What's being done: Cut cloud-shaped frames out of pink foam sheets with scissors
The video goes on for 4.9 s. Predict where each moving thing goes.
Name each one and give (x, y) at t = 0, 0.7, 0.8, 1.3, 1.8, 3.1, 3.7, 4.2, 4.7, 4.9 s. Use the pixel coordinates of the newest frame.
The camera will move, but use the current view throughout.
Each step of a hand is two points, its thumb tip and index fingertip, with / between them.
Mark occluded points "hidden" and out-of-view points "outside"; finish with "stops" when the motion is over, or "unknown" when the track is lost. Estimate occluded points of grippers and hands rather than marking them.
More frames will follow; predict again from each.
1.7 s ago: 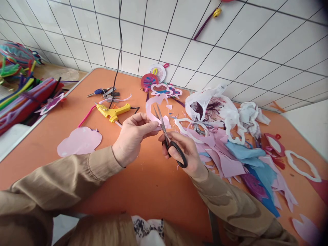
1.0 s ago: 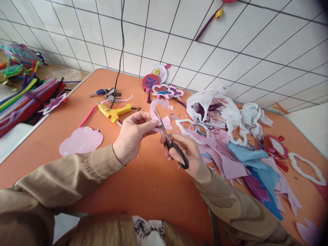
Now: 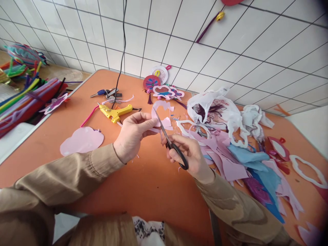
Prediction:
left hand: (162, 119)/(155, 123) (162, 116)/(153, 124) (162, 115)/(154, 124) (161, 115)/(153, 125) (163, 116)/(154, 124) (161, 115)/(154, 125) (161, 115)/(153, 124) (158, 112)/(151, 121) (162, 115)/(155, 124) (162, 115)/(157, 125)

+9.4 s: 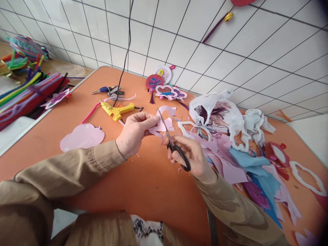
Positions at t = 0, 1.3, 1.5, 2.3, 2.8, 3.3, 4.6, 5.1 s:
black-handled scissors: (170, 138) (168, 138) (168, 137) (168, 137) (167, 137) (168, 137) (191, 128) (230, 121)
left hand: (164, 115)/(157, 124) (162, 118)/(157, 127) (162, 117)/(157, 127) (164, 117)/(156, 127) (164, 116)/(155, 127) (163, 118)/(156, 126) (161, 115)/(152, 119) (171, 129)/(162, 128)
right hand: (167, 151)/(162, 148) (166, 150)/(161, 146) (166, 150)/(161, 146) (165, 149)/(163, 146) (165, 149)/(161, 146) (166, 150)/(162, 146) (172, 141)/(178, 130) (195, 131)/(211, 111)

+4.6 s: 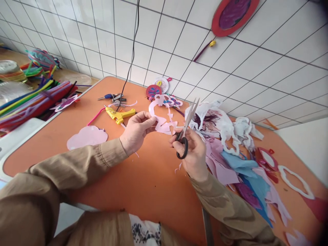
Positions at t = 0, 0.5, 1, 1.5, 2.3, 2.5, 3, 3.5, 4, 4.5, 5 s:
black-handled scissors: (185, 130) (213, 122) (181, 130) (189, 129) (159, 144) (159, 144) (157, 142) stops
curved pink foam cutout: (157, 120) (160, 124) (165, 140) (156, 135) (141, 122) (143, 124) (143, 123) (146, 125) stops
left hand: (160, 118)/(152, 121) (168, 129)/(161, 128) (168, 143)/(155, 142) (154, 134)/(149, 136) (146, 127)/(140, 127) (147, 128)/(141, 128) (147, 129)/(141, 126) (148, 132)/(144, 121) (151, 134)/(144, 128) (148, 136)/(145, 122) (149, 135)/(145, 121)
right hand: (169, 140)/(174, 132) (187, 130)/(200, 115) (163, 145)/(166, 131) (172, 141)/(174, 128) (159, 157)/(163, 152) (159, 156)/(162, 152) (158, 154)/(160, 151) (157, 153)/(155, 148) (157, 152)/(152, 140) (159, 151)/(154, 142) (160, 151)/(155, 146)

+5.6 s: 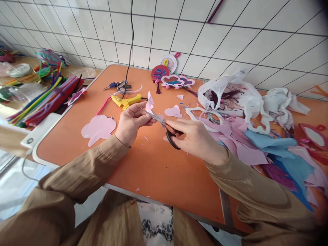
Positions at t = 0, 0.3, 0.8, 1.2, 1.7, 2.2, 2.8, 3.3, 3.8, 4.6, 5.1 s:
left hand: (157, 116)/(151, 106) (157, 115)/(151, 106) (157, 115)/(151, 107) (157, 114)/(148, 111) (155, 112)/(147, 114) (155, 111)/(147, 115) (156, 113)/(149, 116) stops
right hand: (169, 133)/(165, 133) (170, 133)/(165, 133) (171, 132)/(168, 135) (171, 132)/(169, 135) (171, 132)/(168, 134) (171, 131)/(169, 134) (170, 135)/(172, 136) (172, 132)/(164, 131) (173, 132)/(170, 135) (173, 133)/(166, 134) (173, 134)/(169, 136)

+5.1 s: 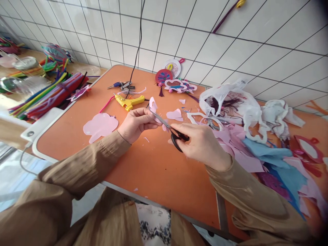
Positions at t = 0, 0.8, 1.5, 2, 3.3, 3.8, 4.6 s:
black-handled scissors: (169, 127) (170, 127) (172, 129) (190, 109) (171, 123) stops
curved pink foam cutout: (154, 107) (154, 110) (153, 111) (159, 115) (151, 108) stops
left hand: (160, 114)/(151, 119) (161, 117)/(156, 120) (157, 113)/(149, 115) (159, 117)/(153, 118) (160, 114)/(155, 114) (160, 115)/(154, 109) (158, 114)/(154, 105)
right hand: (174, 136)/(170, 138) (175, 136)/(172, 139) (176, 140)/(176, 139) (173, 115)/(179, 111) (174, 133)/(169, 128) (174, 133)/(171, 132) (176, 135)/(169, 125)

